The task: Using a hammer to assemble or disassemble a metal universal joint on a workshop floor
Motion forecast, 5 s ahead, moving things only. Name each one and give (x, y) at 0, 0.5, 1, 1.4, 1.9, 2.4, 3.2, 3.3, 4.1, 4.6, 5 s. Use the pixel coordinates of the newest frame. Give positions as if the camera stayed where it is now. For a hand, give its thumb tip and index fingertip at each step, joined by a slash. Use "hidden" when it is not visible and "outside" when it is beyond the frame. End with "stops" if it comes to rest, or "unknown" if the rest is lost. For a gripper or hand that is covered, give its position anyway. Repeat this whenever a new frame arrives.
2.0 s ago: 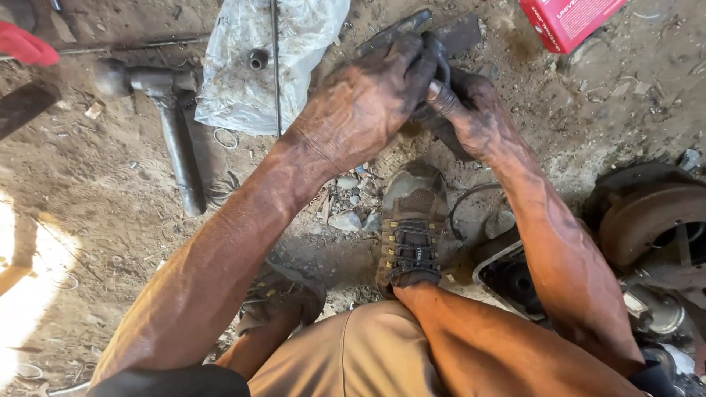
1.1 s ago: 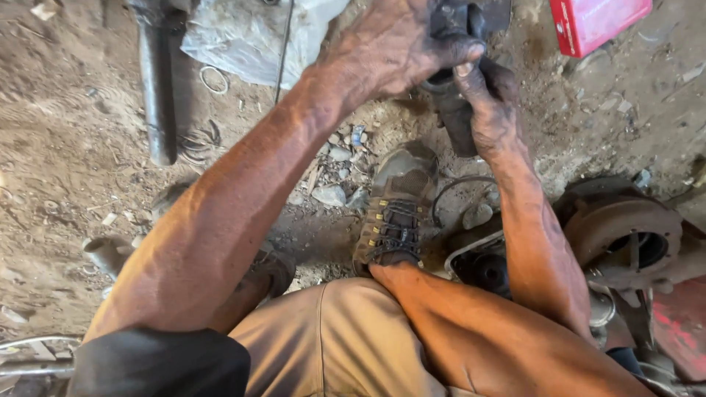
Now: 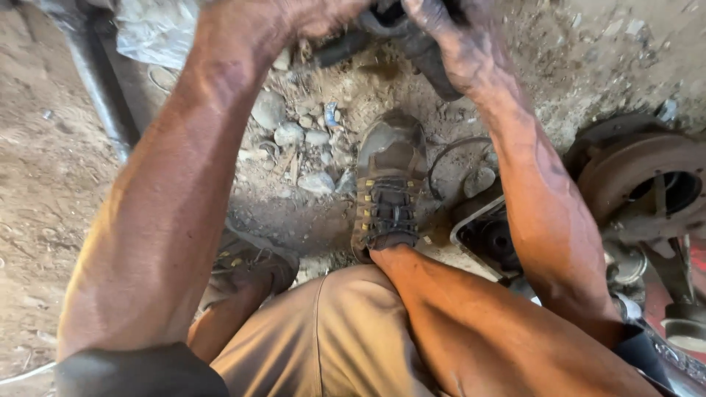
metal ball-peen hammer: (93, 61) (72, 40) (48, 15) (226, 13) (338, 65) (332, 56) (337, 47) (350, 56) (359, 34) (355, 31) (351, 28)
dark metal universal joint assembly: (406, 22) outside outside outside outside outside outside outside outside outside outside
right hand: (414, 6)/outside (413, 14)/(401, 8) (597, 22)/(525, 20) outside (413, 11)/(414, 36) (410, 7)/(408, 37) (423, 5)/(404, 17) (417, 6)/(403, 19) (418, 9)/(416, 38) (407, 9)/(408, 26) (375, 55)/outside

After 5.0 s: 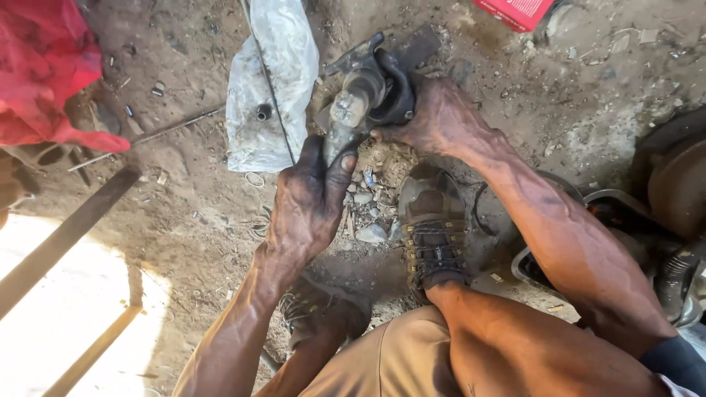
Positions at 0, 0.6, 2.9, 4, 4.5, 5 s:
metal ball-peen hammer: (344, 127) (354, 127) (181, 181) (181, 181) (181, 181) (201, 165)
dark metal universal joint assembly: (386, 84) (395, 93) (416, 57) (379, 103) (378, 81) (372, 80)
left hand: (348, 159)/(340, 145) (369, 155)/(340, 141) (304, 117)/(294, 114) (327, 80)/(343, 77) (381, 118)/(320, 48) (229, 171)/(198, 167)
right hand: (378, 132)/(395, 75) (366, 145)/(384, 98) (432, 107)/(435, 31) (413, 140)/(401, 128) (413, 106)/(418, 85) (406, 112)/(417, 89)

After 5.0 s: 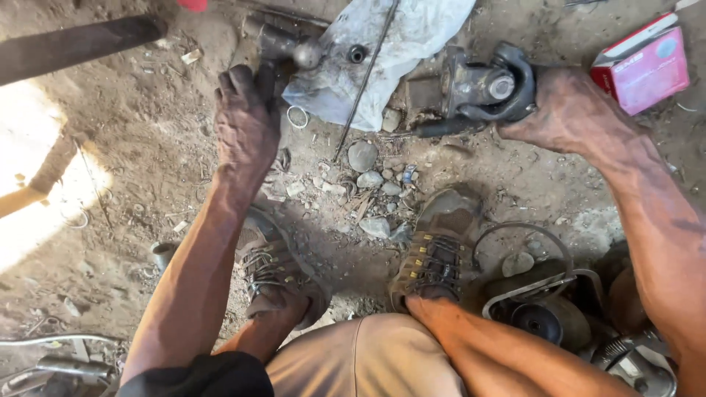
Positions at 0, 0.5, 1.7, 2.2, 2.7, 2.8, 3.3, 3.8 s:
metal ball-peen hammer: (269, 73) (333, 94) (484, 113) (483, 114) (421, 135) (482, 108) (274, 79) (263, 90)
left hand: (279, 97)/(251, 73) (354, 125)/(335, 120) (505, 139)/(448, 132) (494, 146)/(459, 123) (510, 76)/(422, 96) (507, 141)/(466, 108) (296, 97)/(277, 116) (450, 114)/(501, 28)
right hand: (504, 133)/(526, 118) (522, 137)/(521, 103) (493, 122)/(503, 98) (508, 114)/(513, 102) (495, 108)/(517, 111) (493, 118)/(513, 96) (489, 114)/(502, 103) (471, 116)/(499, 94)

